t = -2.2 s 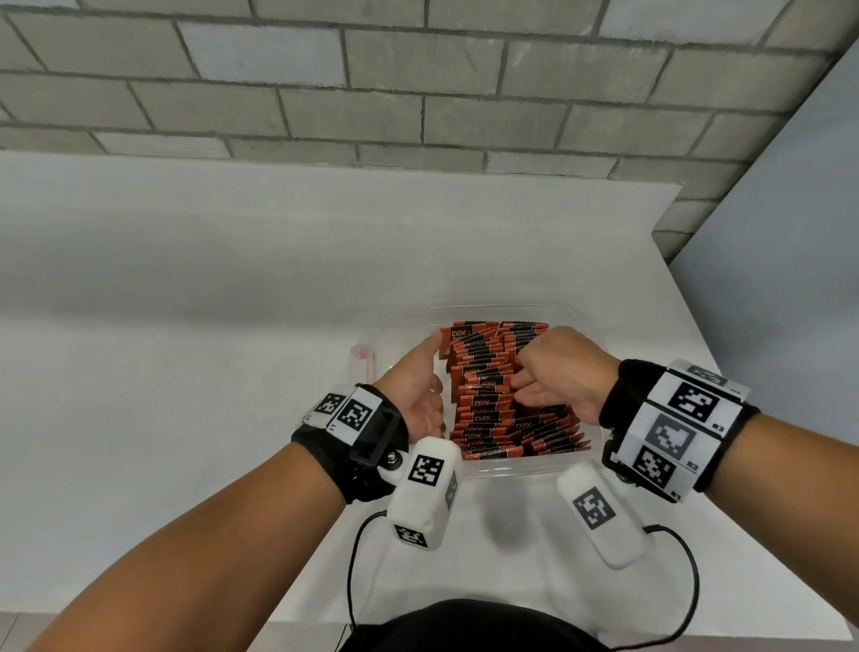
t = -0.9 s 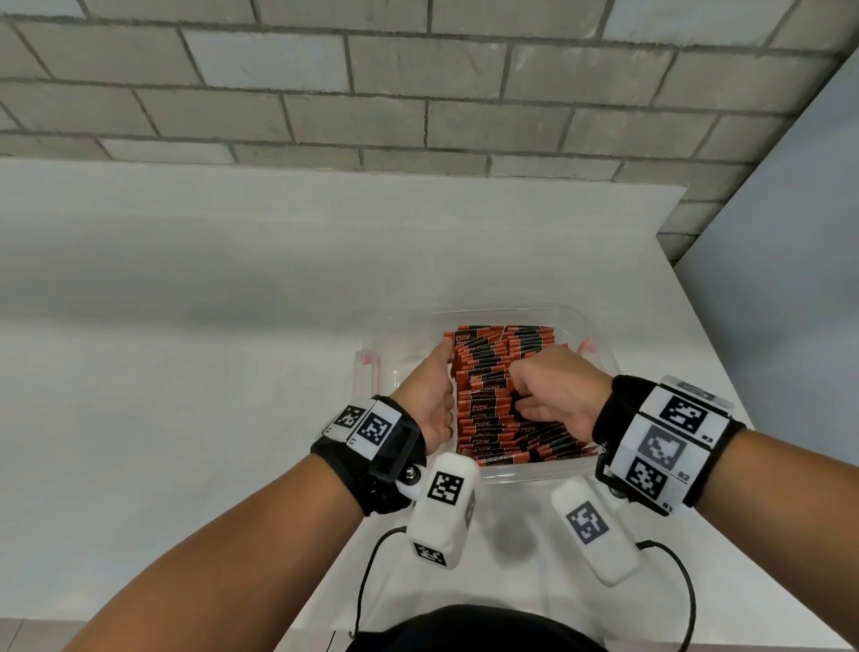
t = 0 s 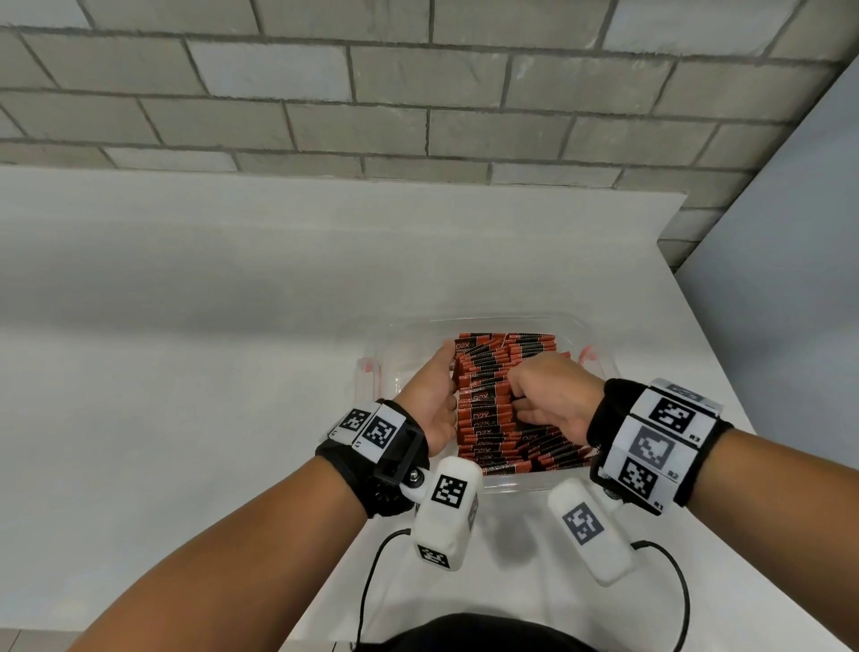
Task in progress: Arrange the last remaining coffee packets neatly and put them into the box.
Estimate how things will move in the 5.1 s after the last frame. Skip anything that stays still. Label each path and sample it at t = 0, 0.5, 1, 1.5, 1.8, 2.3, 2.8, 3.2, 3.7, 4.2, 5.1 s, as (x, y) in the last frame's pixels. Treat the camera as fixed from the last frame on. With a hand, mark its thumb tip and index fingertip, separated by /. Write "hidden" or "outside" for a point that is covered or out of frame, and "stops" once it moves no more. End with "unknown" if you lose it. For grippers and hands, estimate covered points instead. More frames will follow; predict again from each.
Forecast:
left hand: (464, 341)/(494, 380) (457, 334)/(491, 372) (452, 327)/(483, 358) (448, 324)/(481, 355) (446, 325)/(479, 357) (446, 322)/(483, 356) (453, 324)/(490, 360) (436, 318)/(449, 355) (434, 315)/(437, 353) (441, 321)/(462, 355) (444, 313)/(472, 346)
right hand: (517, 402)/(498, 396) (517, 395)/(499, 388) (514, 390)/(508, 382) (508, 385)/(488, 378) (504, 379)/(493, 376) (497, 378)/(483, 374) (502, 378)/(485, 381) (512, 334)/(502, 331) (513, 335)/(502, 327) (504, 338)/(498, 325) (506, 349)/(493, 353)

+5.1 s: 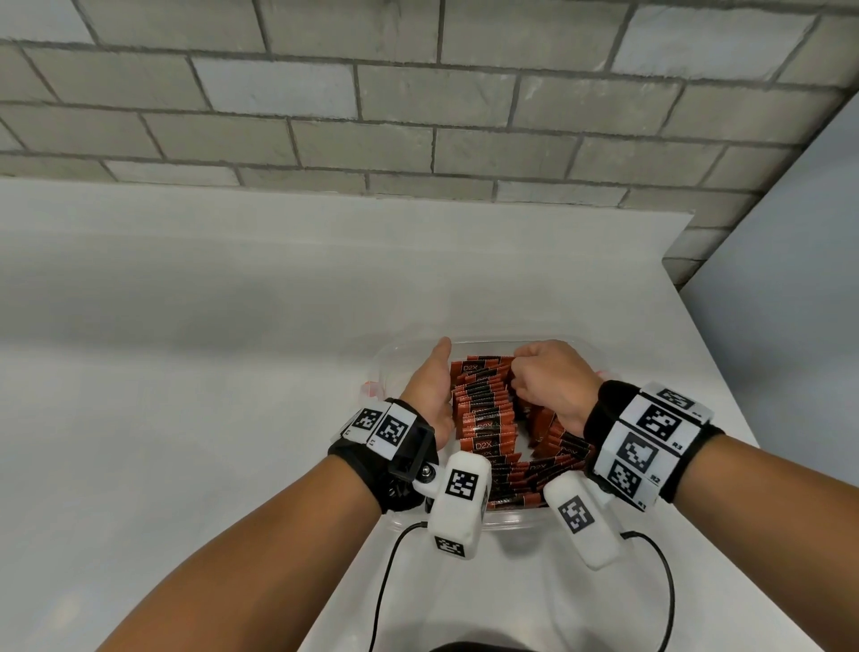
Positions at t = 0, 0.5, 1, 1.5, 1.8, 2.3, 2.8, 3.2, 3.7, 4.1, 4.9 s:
bunch of orange and black coffee packets: (503, 429) (504, 429) (504, 429) (504, 429) (502, 429) (499, 425) (500, 428) (499, 428) (500, 428) (502, 428) (539, 432)
left hand: (451, 338)/(480, 373) (460, 334)/(490, 378) (452, 334)/(459, 373) (448, 336)/(453, 373) (452, 332)/(466, 370) (463, 337)/(489, 377) (457, 358)/(469, 400) (474, 369)/(500, 412) (477, 378)/(504, 416) (479, 386)/(501, 430) (490, 340)/(486, 363)
right hand: (514, 376)/(500, 379) (508, 370)/(497, 366) (516, 379)/(502, 380) (513, 372)/(506, 375) (512, 378)/(492, 376) (498, 388)/(486, 379) (485, 362)/(477, 386) (483, 375)/(473, 396) (482, 382)/(475, 403) (483, 387)/(472, 409) (594, 417)/(603, 426)

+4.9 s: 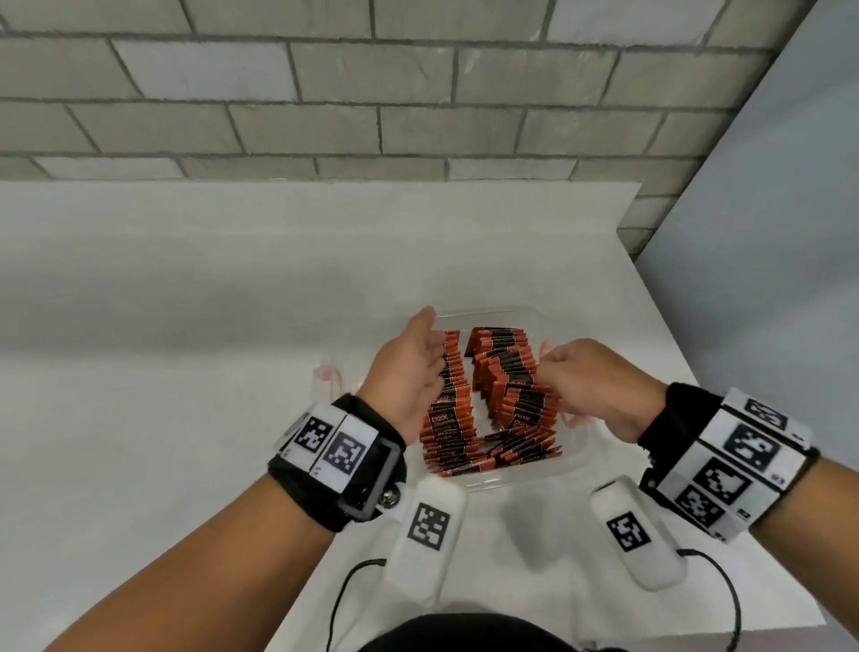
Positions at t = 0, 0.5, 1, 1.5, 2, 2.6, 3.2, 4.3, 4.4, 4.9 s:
left hand: (434, 313)/(438, 338) (434, 319)/(457, 349) (440, 357)/(457, 394) (441, 370)/(461, 403) (438, 367)/(464, 397) (431, 361)/(444, 392) (428, 349)/(449, 380) (418, 322)/(441, 347) stops
right hand: (540, 381)/(547, 388) (540, 384)/(541, 396) (524, 392)/(512, 405) (520, 393)/(500, 396) (529, 394)/(510, 398) (523, 387)/(509, 389) (520, 387)/(510, 369) (511, 367)/(499, 352) stops

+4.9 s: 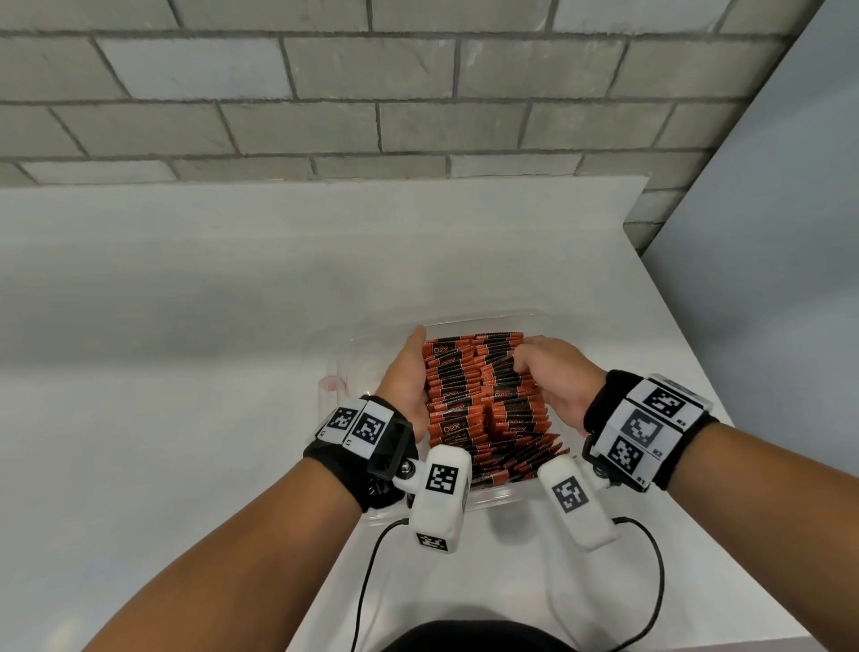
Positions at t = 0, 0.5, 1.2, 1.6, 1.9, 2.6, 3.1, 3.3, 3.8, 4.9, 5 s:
left hand: (429, 326)/(449, 358) (416, 347)/(408, 382) (437, 369)/(456, 405) (431, 363)/(430, 396) (424, 364)/(418, 398) (447, 385)/(459, 404) (452, 394)/(464, 409) stops
right hand: (518, 376)/(505, 360) (524, 375)/(510, 353) (482, 462)/(458, 416) (530, 435)/(501, 437) (527, 431)/(500, 435) (514, 425)/(507, 432) (538, 414)/(521, 428) (535, 426)/(530, 432) (536, 403)/(541, 390) (525, 395)/(527, 398) (535, 400)/(535, 380)

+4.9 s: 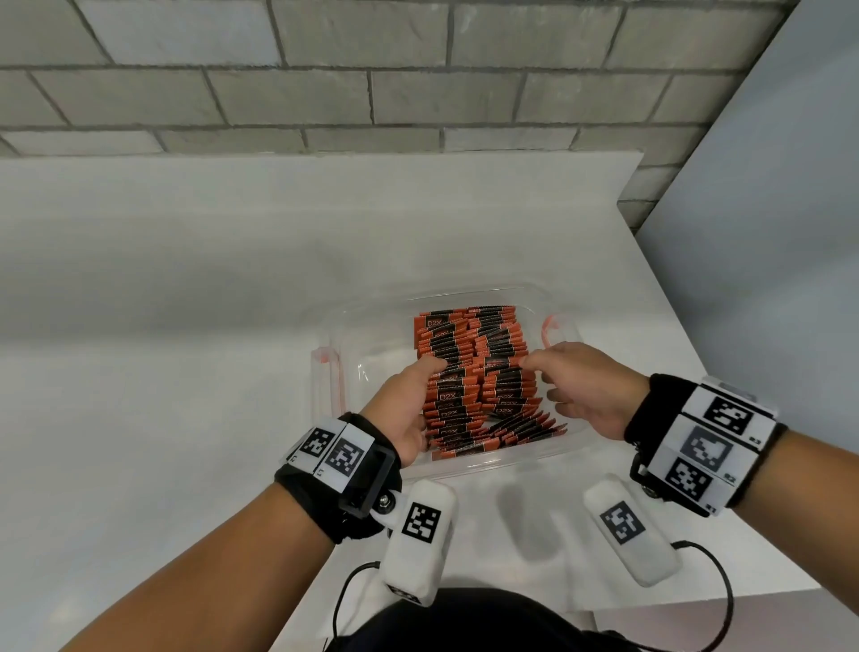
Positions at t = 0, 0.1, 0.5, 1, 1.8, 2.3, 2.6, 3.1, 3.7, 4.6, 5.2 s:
left hand: (449, 363)/(460, 378) (448, 363)/(462, 378) (448, 363)/(462, 379) (449, 366)/(463, 380) (450, 368)/(462, 383) (445, 368)/(459, 384) (452, 367)/(466, 383) (448, 364)/(465, 381) (441, 350)/(457, 379) (420, 294)/(451, 330) (418, 334)/(410, 369)
right hand: (516, 364)/(518, 368) (526, 369)/(527, 350) (497, 413)/(503, 424) (517, 391)/(509, 400) (525, 368)/(544, 330) (517, 369)/(529, 362) (513, 373)/(516, 374) (514, 358)/(508, 383) (512, 325)/(514, 345) (494, 292)/(485, 330) (522, 411)/(515, 409)

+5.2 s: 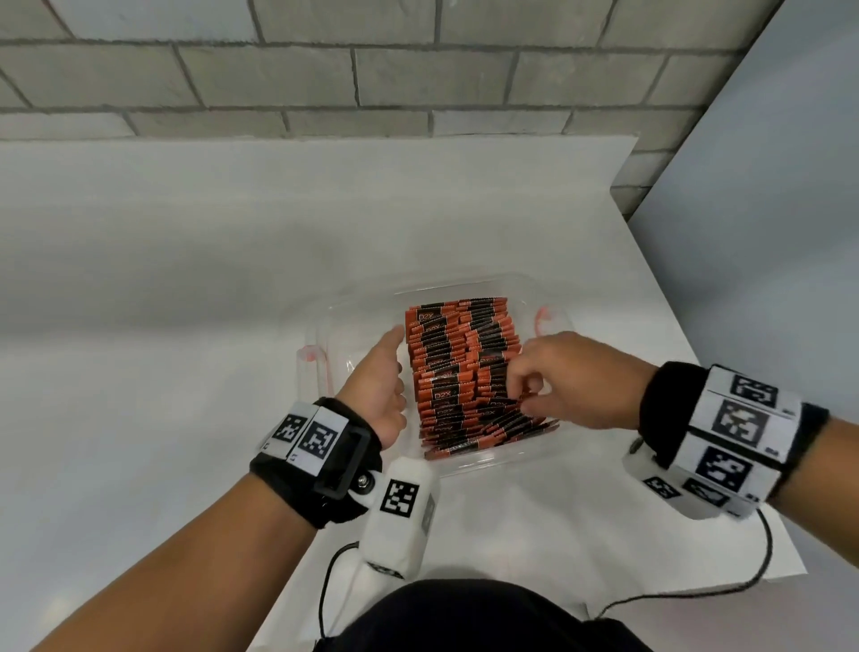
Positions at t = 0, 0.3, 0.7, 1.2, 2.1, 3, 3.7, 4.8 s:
left hand: (408, 327)/(401, 363) (425, 335)/(431, 364) (467, 375)/(458, 380) (461, 386)/(463, 383) (458, 375)/(465, 381) (446, 365)/(457, 385) (393, 294)/(391, 335) (355, 289)/(376, 318)
right hand: (516, 407)/(508, 404) (487, 415)/(493, 420) (489, 409)/(498, 419) (491, 403)/(511, 411) (510, 423)/(528, 422) (502, 420)/(517, 421) (519, 298)/(501, 326) (549, 273)/(541, 287)

